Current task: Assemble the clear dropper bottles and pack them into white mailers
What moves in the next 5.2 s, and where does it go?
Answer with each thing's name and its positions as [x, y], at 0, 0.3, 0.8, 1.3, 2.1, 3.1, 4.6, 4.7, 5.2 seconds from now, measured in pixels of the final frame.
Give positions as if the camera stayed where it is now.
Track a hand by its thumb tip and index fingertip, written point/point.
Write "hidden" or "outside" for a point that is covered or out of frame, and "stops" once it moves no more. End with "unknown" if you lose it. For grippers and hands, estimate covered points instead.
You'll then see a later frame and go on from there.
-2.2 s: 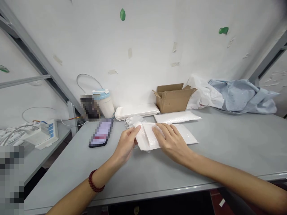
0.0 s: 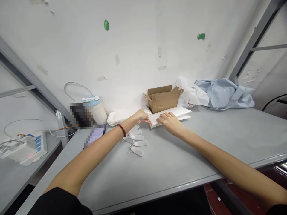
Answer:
white bubble mailer: [170, 115] [164, 115] stops
white bubble mailer: [127, 115] [127, 115] [127, 115] [131, 112] [133, 117] [154, 132] [165, 128] [165, 128] [167, 130]
clear dropper bottle: [140, 143] [140, 143] [140, 143] [140, 143] [140, 143] hidden [139, 144] [139, 146] [136, 131]
left hand: [150, 119]/[151, 117] [134, 115]/[134, 116] [130, 117]/[131, 118] [129, 112]/[130, 114] [150, 122]/[148, 126] [136, 138]/[137, 141] [135, 150]/[132, 152] [135, 146]/[132, 150] [130, 133]/[128, 139]
right hand: [163, 121]/[159, 121] [161, 122]/[159, 123] [161, 122]/[158, 123] [157, 123]/[157, 121] [158, 120]/[154, 120] [152, 144]/[143, 132] [157, 131]/[151, 123] [158, 132]/[151, 123] [157, 135]/[149, 127]

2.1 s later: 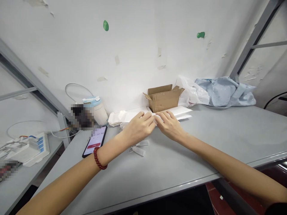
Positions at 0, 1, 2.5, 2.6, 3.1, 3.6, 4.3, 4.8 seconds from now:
white bubble mailer: [134, 116] [155, 132] [166, 127] [166, 127] [168, 129] [166, 134] [165, 128] [164, 133]
clear dropper bottle: [143, 143] hidden [140, 144] [141, 146] [137, 131] hidden hidden hidden
clear dropper bottle: [139, 151] [139, 151] [139, 151] [139, 151] [139, 151] [139, 151] [145, 157] [139, 138]
left hand: [151, 122]/[149, 126] [137, 138]/[138, 141] [136, 150]/[133, 152] [136, 146]/[133, 150] [131, 133]/[129, 139] [141, 142]/[145, 139] [142, 160]/[142, 158] [138, 140]/[137, 139]
right hand: [159, 120]/[155, 120] [153, 143]/[144, 131] [158, 131]/[152, 123] [158, 132]/[152, 123] [158, 134]/[150, 127] [156, 138]/[147, 132] [158, 131]/[152, 123] [157, 138]/[148, 131]

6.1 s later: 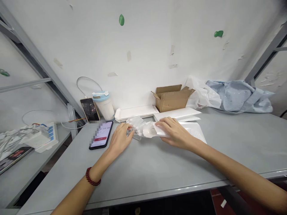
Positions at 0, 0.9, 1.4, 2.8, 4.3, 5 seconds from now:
white bubble mailer: [178, 131] [178, 131] [176, 137] [164, 140] [170, 139] [177, 139]
left hand: [133, 131]/[133, 128] [133, 129]/[134, 131] [144, 138]/[148, 139] [151, 143]/[147, 146] [142, 131]/[145, 142] [150, 146]/[157, 146]
right hand: [163, 135]/[156, 126] [164, 135]/[156, 125] [160, 144]/[151, 135] [160, 143]/[148, 135] [159, 142]/[153, 138] [160, 146]/[157, 148]

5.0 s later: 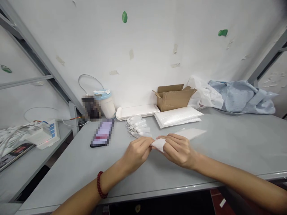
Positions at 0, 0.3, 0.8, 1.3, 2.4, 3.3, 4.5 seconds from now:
white bubble mailer: [178, 139] [176, 133] [179, 124] [183, 109] [181, 113] stops
white bubble mailer: [137, 111] [137, 111] [137, 111] [137, 111] [137, 111] [137, 108] [166, 122]
left hand: [151, 145]/[158, 146] [156, 148]/[151, 157] [157, 135]/[156, 145] [170, 113]/[167, 120] [127, 115]/[126, 117] [124, 111]/[124, 114] [137, 122]/[139, 122]
right hand: [161, 145]/[158, 147] [159, 142]/[156, 137] [159, 136]/[156, 130] [179, 117]/[167, 114] [180, 117]/[171, 117] [181, 115]/[176, 114] [165, 129]/[156, 124]

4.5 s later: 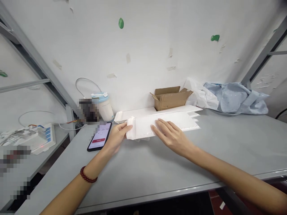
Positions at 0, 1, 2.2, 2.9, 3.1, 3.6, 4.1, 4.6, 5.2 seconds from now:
white bubble mailer: [162, 125] [171, 140] [174, 136] [177, 141] [177, 139] [177, 139] [177, 139] [178, 138] [178, 141]
clear dropper bottle: hidden hidden hidden hidden [133, 124] [133, 124] [133, 124] [133, 122] [148, 139]
left hand: [134, 125]/[137, 124] [149, 142]/[141, 150] [123, 121]/[124, 124] [144, 140]/[149, 140] [126, 124]/[128, 124] [125, 129]/[126, 128] [126, 129]/[125, 131] [124, 124]/[125, 126] [143, 138]/[144, 141]
right hand: [162, 131]/[153, 127] [154, 156]/[145, 134] [157, 143]/[153, 122] [155, 148]/[149, 127] [157, 145]/[151, 125] [157, 144]/[151, 124] [157, 144]/[151, 124] [157, 143]/[152, 124] [157, 146]/[149, 127]

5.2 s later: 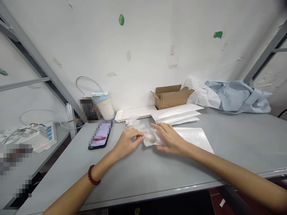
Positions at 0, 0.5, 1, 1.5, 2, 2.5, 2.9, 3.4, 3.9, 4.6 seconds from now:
white bubble mailer: [179, 139] [180, 140] [180, 140] [180, 140] [182, 141] [182, 142] [182, 143] [181, 143] [181, 147] [174, 138]
clear dropper bottle: hidden hidden [132, 121] [143, 134] [150, 139] [151, 141] [150, 139] [151, 143] hidden hidden
left hand: [144, 137]/[145, 139] [137, 131]/[140, 133] [124, 120]/[125, 122] [136, 133]/[136, 137] [143, 138]/[145, 141] [145, 141]/[148, 143] [142, 139]/[144, 141] [145, 142]/[147, 144] [152, 152]/[152, 162] [152, 145]/[150, 140]
right hand: [158, 145]/[150, 126] [157, 147]/[149, 129] [157, 146]/[150, 127] [157, 145]/[151, 126] [157, 147]/[149, 129] [157, 149]/[149, 130] [160, 157]/[149, 131] [164, 153]/[151, 134] [163, 158]/[147, 139] [164, 148]/[151, 130]

